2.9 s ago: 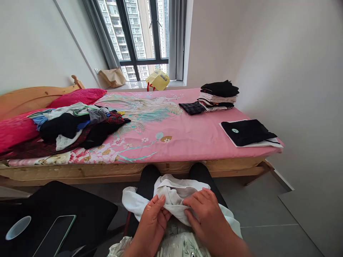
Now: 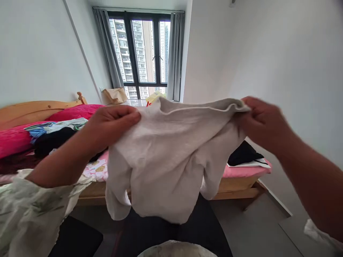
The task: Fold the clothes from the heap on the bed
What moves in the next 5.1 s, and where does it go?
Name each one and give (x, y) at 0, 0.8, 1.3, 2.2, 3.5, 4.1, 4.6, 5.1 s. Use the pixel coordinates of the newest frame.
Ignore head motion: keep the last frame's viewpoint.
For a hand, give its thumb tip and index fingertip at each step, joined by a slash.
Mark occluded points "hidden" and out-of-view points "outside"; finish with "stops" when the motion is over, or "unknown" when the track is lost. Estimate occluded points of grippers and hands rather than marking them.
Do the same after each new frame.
white long-sleeved shirt: (167, 157) (166, 219) (163, 224) (169, 235) (175, 140) (160, 133) (149, 139) (176, 149)
right hand: (230, 120)/(228, 123) (203, 204)/(200, 204) (197, 208)/(195, 210) outside/(224, 253) (229, 109)/(229, 110) (201, 99)/(203, 104) (178, 144)/(176, 149) (216, 166)/(219, 169)

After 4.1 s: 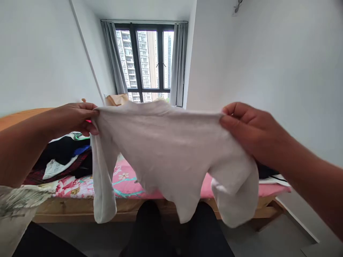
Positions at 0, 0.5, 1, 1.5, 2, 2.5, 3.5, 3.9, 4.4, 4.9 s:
white long-sleeved shirt: (167, 153) (153, 155) (181, 160) (177, 162) (173, 164) (170, 167) (169, 167) (170, 167) stops
left hand: (105, 110)/(98, 115) (151, 107)/(153, 108) (166, 167)/(165, 161) (144, 173)/(142, 174) (137, 180)/(133, 188) (137, 192)/(133, 196) (146, 150)/(145, 153) (146, 149)/(144, 152) unknown
right hand: (222, 116)/(221, 120) (187, 163)/(184, 167) (228, 183)/(230, 186) (182, 180)/(185, 174) (185, 178)/(186, 175) (189, 174)/(188, 169) (191, 173)/(189, 168) (205, 168)/(207, 165) unknown

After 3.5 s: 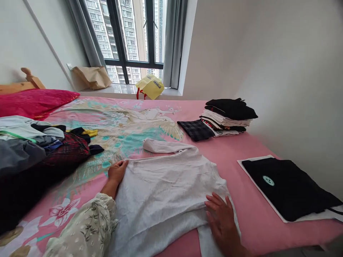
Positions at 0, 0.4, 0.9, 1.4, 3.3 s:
white long-sleeved shirt: (166, 196) (169, 194) (171, 198) (174, 201) (172, 236)
right hand: (208, 215)/(204, 205) (230, 202)/(231, 193) unknown

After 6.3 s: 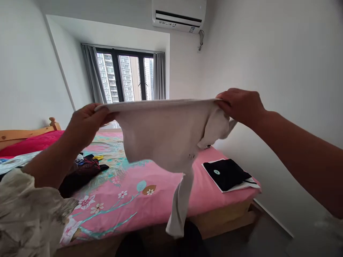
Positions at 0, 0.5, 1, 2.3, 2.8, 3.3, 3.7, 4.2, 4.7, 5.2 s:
white long-sleeved shirt: (163, 134) (160, 187) (159, 196) (156, 195) (156, 195) (154, 195) (154, 194) (157, 194) stops
left hand: (111, 113)/(112, 113) (122, 223)/(128, 221) (123, 238)/(125, 239) (129, 182)/(131, 178) (131, 181)/(132, 178) (131, 178)/(132, 178) (130, 176)/(131, 176) (131, 178)/(132, 179) stops
right hand: (217, 105)/(216, 104) (197, 196)/(192, 200) (192, 209)/(190, 209) (158, 171)/(157, 170) (159, 169)/(157, 170) (159, 170)/(157, 170) (159, 168)/(158, 168) (161, 161)/(161, 161) (179, 173)/(180, 174) (169, 172)/(170, 172)

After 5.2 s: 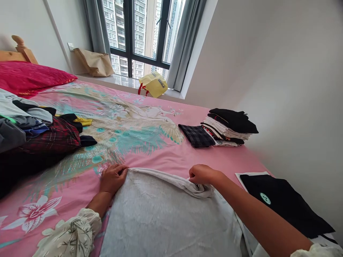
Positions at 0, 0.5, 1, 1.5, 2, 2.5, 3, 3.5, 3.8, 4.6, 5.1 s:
white long-sleeved shirt: (171, 216) (170, 211) (164, 208) (168, 207) (168, 208) (170, 209) (170, 207) (180, 204) (187, 203) (216, 201) (215, 204)
right hand: (192, 181)/(193, 180) (210, 148)/(209, 145) (193, 156)/(190, 153) (199, 158)/(201, 161) (205, 164)/(207, 167) (213, 171)/(214, 172) (239, 198)/(247, 203) outside (246, 213)/(249, 220) (246, 218)/(247, 217) (251, 213)/(247, 214)

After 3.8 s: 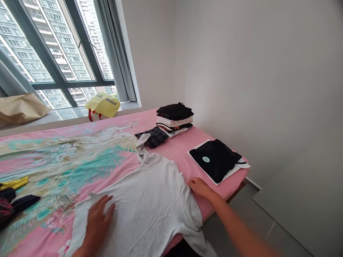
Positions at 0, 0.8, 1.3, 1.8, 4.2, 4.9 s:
white long-sleeved shirt: (142, 203) (167, 188) (168, 190) (149, 203) (117, 231) (138, 211)
left hand: (112, 202)/(112, 195) (166, 158)/(169, 159) (173, 156)/(173, 154) (118, 245)/(113, 232) outside outside/(92, 243)
right hand: (188, 183)/(191, 187) (191, 186)/(192, 185) (194, 181)/(193, 183) (183, 183)/(180, 175) (81, 225)/(84, 215) (187, 196)/(187, 185)

